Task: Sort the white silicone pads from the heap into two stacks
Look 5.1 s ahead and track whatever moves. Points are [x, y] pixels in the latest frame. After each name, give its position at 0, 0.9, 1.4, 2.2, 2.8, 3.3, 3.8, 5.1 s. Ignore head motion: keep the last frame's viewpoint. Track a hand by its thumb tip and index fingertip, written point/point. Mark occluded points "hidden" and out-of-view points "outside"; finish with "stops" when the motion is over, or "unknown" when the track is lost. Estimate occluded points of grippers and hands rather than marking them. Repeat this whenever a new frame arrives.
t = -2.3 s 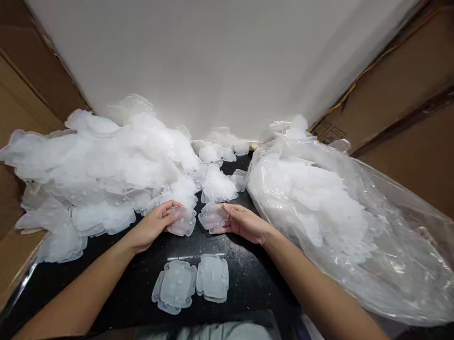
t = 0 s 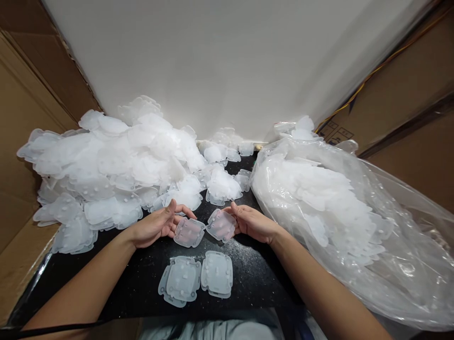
translucent white silicone pad: [189, 232] [180, 273] stops
translucent white silicone pad: [221, 226] [218, 269] stops
translucent white silicone pad: hidden hidden [165, 207] [191, 224] [192, 222] [192, 222] [190, 222] [188, 234]
translucent white silicone pad: hidden hidden [202, 208] [218, 221] [219, 222] [219, 223] [219, 223] [219, 232]
left hand: [178, 198]/[194, 221] [183, 222]/[185, 211] [173, 199]/[180, 196] [184, 222]/[198, 221] [193, 209]/[194, 209] [186, 197]/[192, 209] [184, 200]/[192, 206] [187, 200]/[192, 203]
right hand: [230, 201]/[217, 219] [207, 221]/[202, 214] [210, 208]/[200, 208] [224, 208]/[221, 208] [224, 209]/[221, 210] [224, 206]/[220, 210] [224, 207]/[225, 216] [222, 217]/[221, 212]

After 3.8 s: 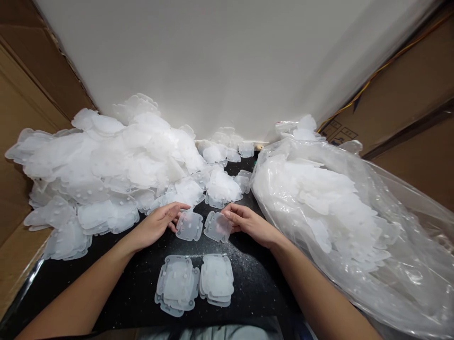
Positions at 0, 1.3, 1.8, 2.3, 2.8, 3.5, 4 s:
translucent white silicone pad: [189, 226] [186, 238] [185, 242] [176, 278] stops
translucent white silicone pad: [218, 227] [218, 236] [222, 241] [219, 268] stops
translucent white silicone pad: hidden hidden hidden hidden [169, 206] [184, 230] [185, 229]
translucent white silicone pad: hidden hidden hidden hidden [203, 197] [213, 232] [215, 226]
left hand: [182, 204]/[191, 209] [184, 203]/[190, 206] [188, 226]/[193, 213] [190, 254]/[198, 247] [175, 209]/[178, 211] [185, 209]/[188, 209] [185, 206]/[188, 209]
right hand: [224, 212]/[225, 219] [221, 221]/[220, 215] [223, 228]/[223, 225] [212, 219]/[210, 218] [200, 196]/[199, 199] [217, 216]/[218, 221] [219, 216]/[224, 220]

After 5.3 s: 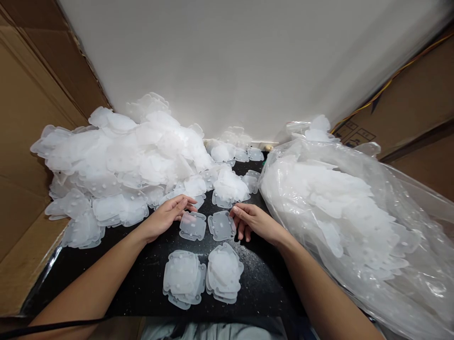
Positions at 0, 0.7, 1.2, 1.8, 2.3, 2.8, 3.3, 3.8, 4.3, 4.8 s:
left hand: [188, 198]/[195, 205] [176, 223]/[200, 206] [177, 227]/[203, 213] [197, 210]/[195, 211] [193, 196]/[198, 206] [192, 197]/[198, 206] stops
right hand: [229, 207]/[231, 218] [230, 209]/[232, 211] [233, 222]/[227, 220] [227, 212]/[226, 212] [231, 207]/[225, 209] [231, 206]/[226, 209] [230, 208]/[226, 209] [231, 207]/[225, 209] [229, 208]/[226, 211] [229, 212]/[235, 217]

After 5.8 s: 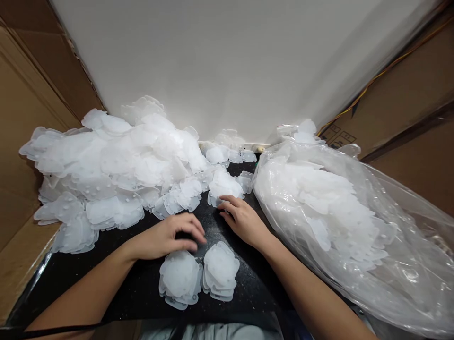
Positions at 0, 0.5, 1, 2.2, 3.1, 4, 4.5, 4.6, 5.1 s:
translucent white silicone pad: hidden [188, 203] [190, 223] [190, 225] [191, 224] [192, 225] [190, 216] [191, 219] [189, 221]
translucent white silicone pad: hidden [218, 205] [217, 219] [217, 222] [216, 222] [218, 222] stops
left hand: [198, 246]/[206, 245] [185, 210]/[195, 209] [195, 208]/[194, 209] [195, 210]/[198, 210] [190, 199]/[197, 208] [191, 222]/[199, 204] [192, 209]/[192, 216] [195, 213]/[196, 212] [182, 193]/[196, 207]
right hand: [223, 212]/[217, 210] [226, 209]/[222, 212] [224, 208]/[221, 207] [223, 207]/[225, 209] [225, 210]/[221, 209] [227, 223]/[215, 220] [224, 207]/[216, 209] [226, 201]/[215, 209] [229, 198]/[217, 208]

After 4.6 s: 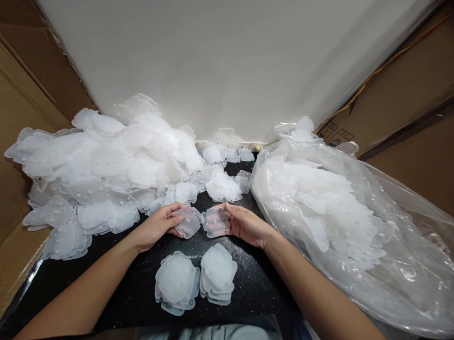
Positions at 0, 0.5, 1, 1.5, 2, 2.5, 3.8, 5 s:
translucent white silicone pad: [187, 221] [186, 223] [186, 224] [187, 225] [187, 225] [178, 280] [178, 276] [178, 276]
translucent white silicone pad: [216, 222] [216, 222] [217, 222] [220, 218] [220, 226] [219, 264] stops
left hand: [191, 215]/[193, 215] [178, 196]/[193, 209] [176, 196]/[193, 210] [175, 196]/[193, 211] [176, 197]/[192, 212] [153, 314]/[188, 303] [189, 213]/[190, 205] [183, 201]/[188, 202]
right hand: [223, 203]/[211, 211] [226, 199]/[214, 210] [225, 200]/[215, 210] [224, 205]/[221, 210] [222, 216]/[225, 221] [222, 211]/[218, 213] [221, 207]/[218, 204] [222, 206]/[219, 207]

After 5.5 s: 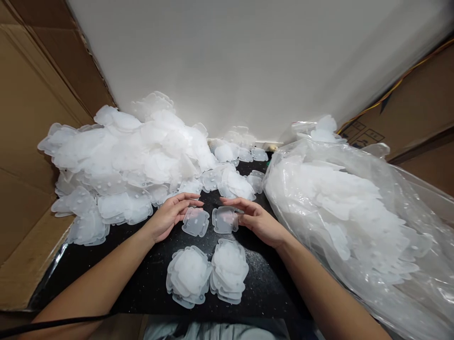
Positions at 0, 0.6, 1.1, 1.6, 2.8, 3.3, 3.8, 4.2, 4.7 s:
translucent white silicone pad: [196, 222] [196, 223] [193, 211] [194, 217] [191, 261] stops
translucent white silicone pad: [225, 220] [225, 218] [232, 216] [230, 220] [233, 246] [229, 257] stops
translucent white silicone pad: hidden hidden hidden hidden hidden [189, 201] [183, 196] [177, 197] [196, 214]
translucent white silicone pad: hidden hidden hidden hidden hidden [240, 192] [242, 191] [245, 190] [222, 218]
left hand: [194, 200]/[200, 198] [186, 222]/[203, 206] [197, 207]/[191, 209] [191, 193]/[203, 199] [195, 255]/[215, 245] [196, 210]/[201, 202] [189, 205]/[191, 209] [185, 197]/[185, 200] [197, 201]/[199, 202]
right hand: [235, 218]/[225, 206] [242, 230]/[222, 215] [237, 203]/[231, 200] [240, 195]/[228, 202] [231, 233]/[220, 230] [233, 207]/[229, 200] [242, 197]/[242, 195] [255, 188]/[257, 194] [230, 207]/[224, 208]

